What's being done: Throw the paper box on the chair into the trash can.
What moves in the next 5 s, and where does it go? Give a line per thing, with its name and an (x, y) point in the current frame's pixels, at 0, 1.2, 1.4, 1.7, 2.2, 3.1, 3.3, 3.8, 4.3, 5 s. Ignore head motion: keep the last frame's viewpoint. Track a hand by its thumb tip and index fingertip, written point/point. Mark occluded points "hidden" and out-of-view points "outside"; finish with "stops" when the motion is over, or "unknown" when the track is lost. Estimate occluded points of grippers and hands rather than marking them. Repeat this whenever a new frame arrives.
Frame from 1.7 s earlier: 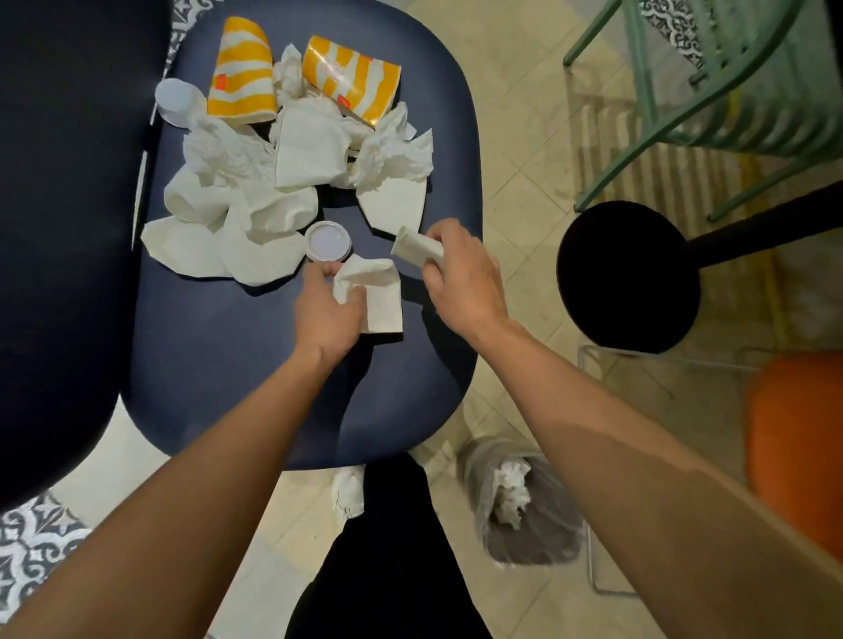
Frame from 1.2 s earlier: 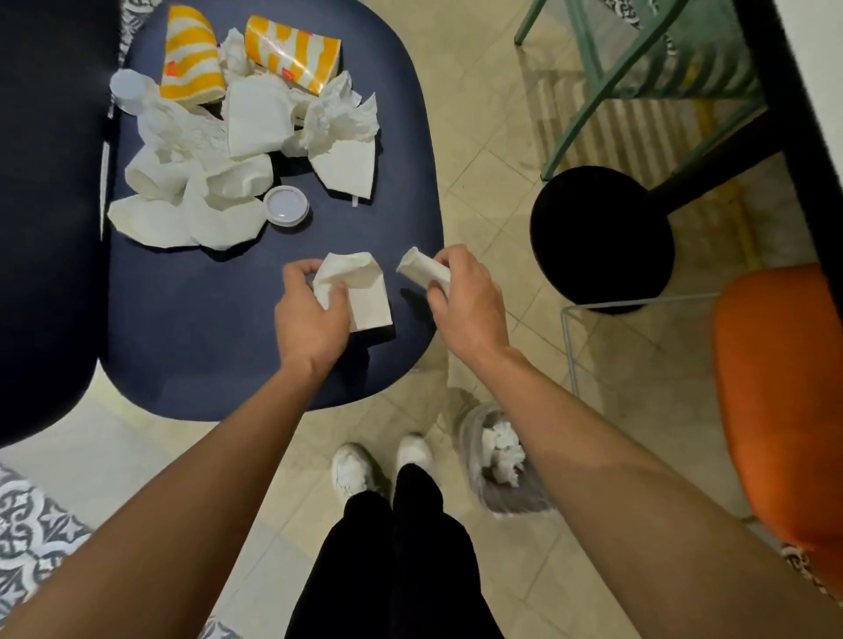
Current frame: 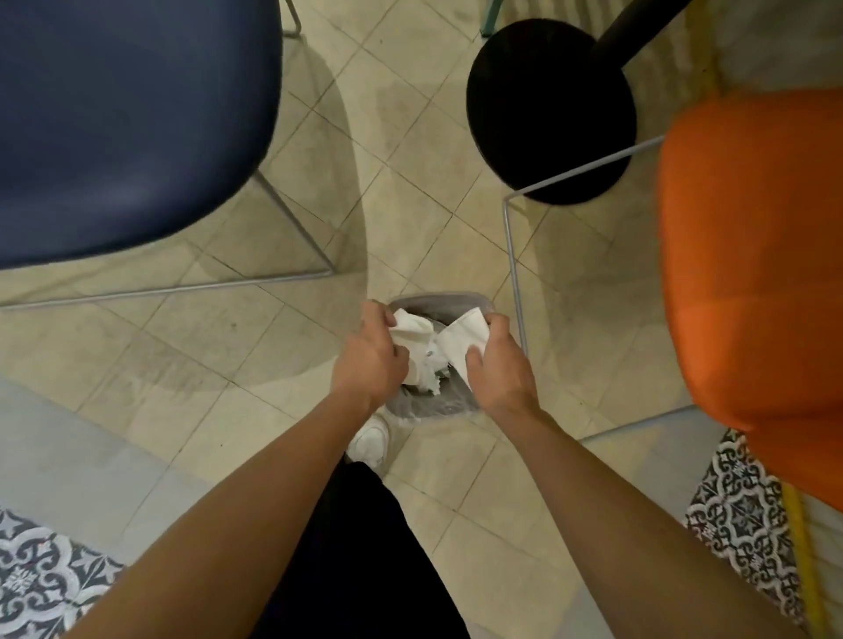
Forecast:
flattened white paper cup: (411, 343) (421, 361) (411, 355) stops
folded white paper cup: (464, 339) (439, 357) stops
left hand: (391, 347)/(389, 326) (419, 334)/(427, 316) (418, 328)/(424, 308) (414, 305)/(407, 267) (222, 196)/(195, 122) outside outside outside outside outside
right hand: (478, 343)/(485, 323) (430, 368)/(442, 344) (436, 357)/(446, 333) (422, 324)/(434, 298) (293, 202)/(309, 162) outside outside outside outside outside

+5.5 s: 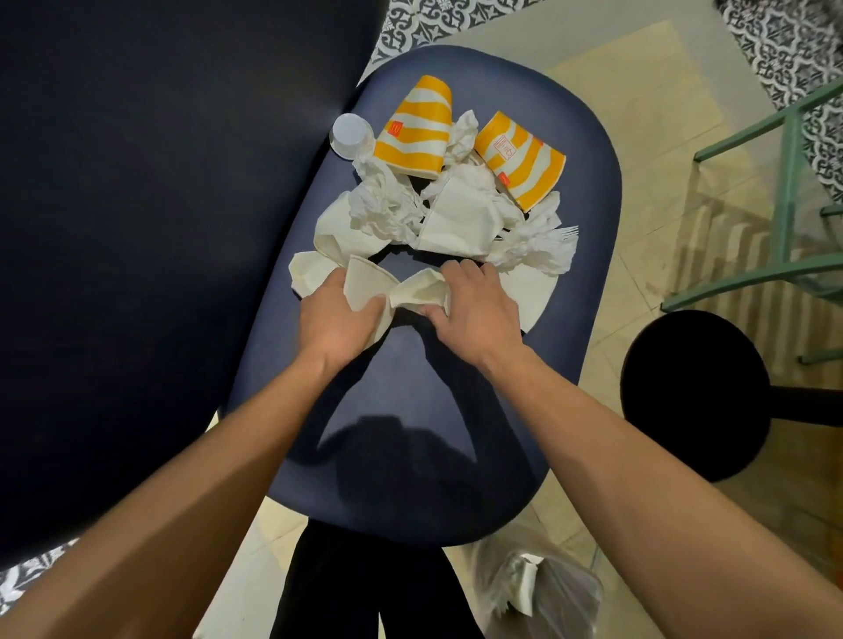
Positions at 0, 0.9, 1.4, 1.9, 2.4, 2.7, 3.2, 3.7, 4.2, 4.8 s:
flattened white paper cup: (370, 290) (439, 410) (533, 538) (556, 631) (525, 593) (523, 572) (523, 567) (518, 579) stops
crushed white paper cup: (421, 290) (493, 425) (603, 593) outside (546, 612) (541, 581) (536, 583) (527, 579) stops
small round white plastic lid: hidden (528, 456) (637, 638) outside hidden hidden hidden (520, 620) stops
left hand: (379, 289)/(360, 274) (449, 417)/(438, 393) (548, 564)/(536, 537) outside/(557, 621) (531, 612)/(526, 588) (523, 591)/(530, 558) (522, 606)/(534, 565) outside/(575, 605) outside/(600, 608) (483, 508)/(476, 459)
right hand: (425, 301)/(441, 278) (515, 436)/(520, 432) (622, 608)/(631, 628) outside (551, 625)/(552, 622) (537, 594)/(543, 590) (526, 600)/(545, 586) (570, 634)/(584, 613) outside/(612, 616) (515, 505)/(520, 484)

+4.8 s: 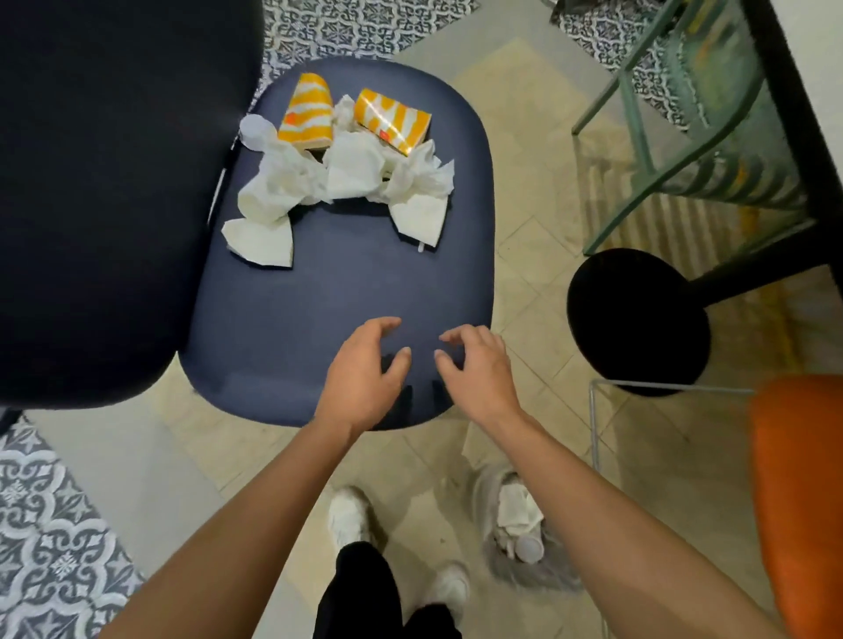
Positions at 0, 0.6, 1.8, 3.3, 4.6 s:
flattened white paper cup: (259, 241) (259, 241) (269, 242) (308, 183) (284, 207)
folded white paper cup: (266, 198) (266, 198) (259, 190) (325, 124) (328, 152)
left hand: (406, 345)/(395, 315) (315, 261)/(304, 240) (266, 252)/(241, 221) (301, 181)/(295, 179) (278, 207)/(266, 207)
right hand: (438, 348)/(443, 337) (363, 257)/(365, 252) (277, 214)/(242, 193) (326, 127)/(340, 122) (327, 157)/(339, 142)

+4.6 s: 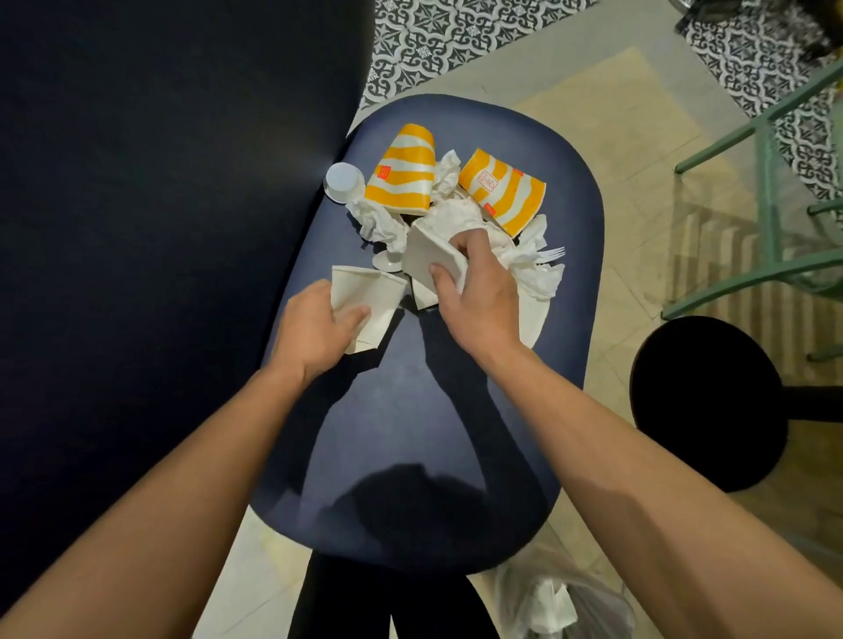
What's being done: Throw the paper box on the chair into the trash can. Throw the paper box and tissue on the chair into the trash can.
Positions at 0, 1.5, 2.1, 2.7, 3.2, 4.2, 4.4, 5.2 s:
flattened white paper cup: (367, 303) outside outside (550, 609) (548, 618) (545, 631) stops
folded white paper cup: (433, 257) outside outside (570, 615) (570, 612) (568, 621) stops
left hand: (361, 303)/(346, 294) outside/(561, 619) outside (551, 631)/(547, 582) (539, 620)/(535, 575) outside/(615, 628) outside/(623, 632) (471, 491)/(461, 423)
right hand: (432, 264)/(449, 248) outside outside (569, 633)/(579, 611) (562, 632)/(569, 609) outside/(634, 635) outside/(647, 635) (548, 477)/(561, 431)

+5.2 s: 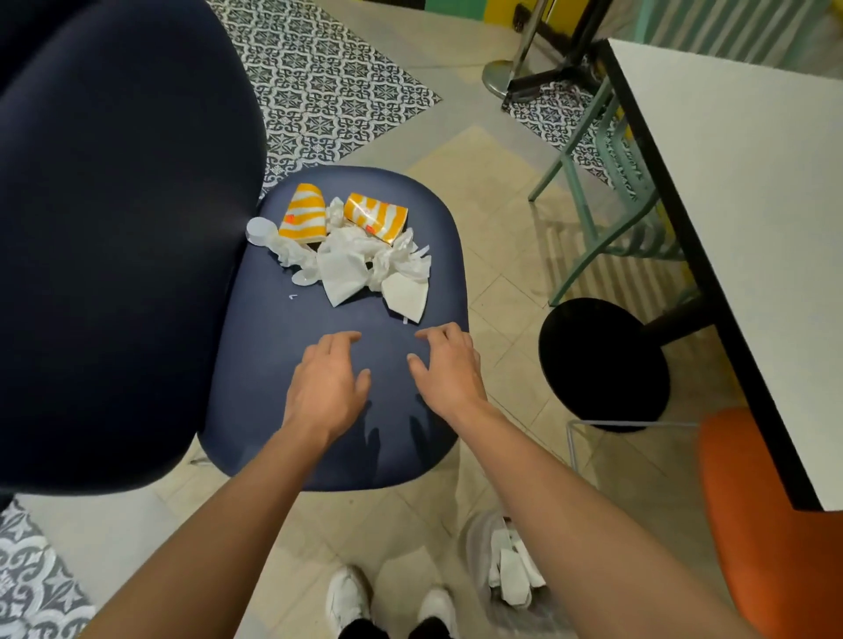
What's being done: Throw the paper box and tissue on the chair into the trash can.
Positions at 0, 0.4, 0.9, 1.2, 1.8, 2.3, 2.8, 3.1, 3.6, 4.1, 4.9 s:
flattened white paper cup: (406, 295) (406, 295) (406, 295) (406, 295) (403, 299) (391, 293) (339, 291) (341, 289) (359, 272) (369, 275) (380, 286)
crumpled white tissue: (402, 260) (402, 260) (402, 260) (402, 260) (402, 260) (402, 260) (408, 263) (415, 274) (408, 259) (410, 272) (426, 278)
left hand: (365, 365)/(352, 329) (354, 324)/(342, 295) (370, 300)/(358, 279) (390, 296)/(380, 276) (400, 292)/(384, 279) (393, 288)/(386, 280) (342, 277)/(330, 268) (343, 277)/(332, 267) (361, 260)/(350, 251) (372, 262)/(362, 255) (383, 276)/(374, 266)
right hand: (413, 349)/(420, 327) (400, 308)/(407, 292) (425, 299)/(431, 282) (420, 297)/(427, 281) (407, 304)/(419, 286) (413, 293)/(414, 283) (378, 279)/(365, 261) (379, 288)/(368, 270) (417, 261)/(408, 256) (400, 270)/(411, 269) (433, 285)/(431, 277)

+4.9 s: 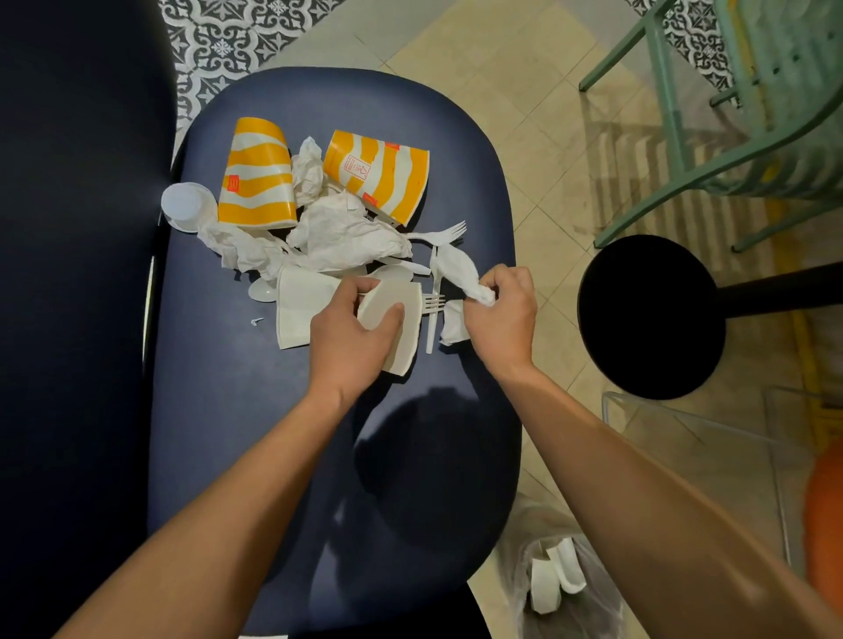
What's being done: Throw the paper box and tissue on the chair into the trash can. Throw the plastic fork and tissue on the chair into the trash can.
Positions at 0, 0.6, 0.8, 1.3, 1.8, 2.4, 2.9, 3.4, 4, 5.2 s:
flattened white paper cup: (393, 321) (415, 410) (432, 447) (508, 593) (576, 627) (565, 576) (542, 546) (551, 582) stops
crumpled white tissue: (462, 286) (478, 375) (510, 412) (583, 565) (637, 609) (582, 568) (556, 555) (567, 573) stops
left hand: (398, 304)/(381, 286) (418, 386)/(405, 370) (434, 423)/(422, 407) (509, 573)/(504, 550) (581, 634)/(568, 595) (557, 582)/(554, 555) (544, 565)/(537, 533) (557, 575)/(554, 544) outside/(600, 602) (407, 457)/(381, 409)
right hand: (475, 301)/(476, 297) (464, 376)/(478, 379) (499, 410)/(529, 450) (585, 571)/(587, 601) (639, 627)/(640, 599) (583, 582)/(588, 564) (549, 571)/(563, 544) (568, 577)/(583, 552) (622, 626)/(624, 595) (453, 430)/(465, 394)

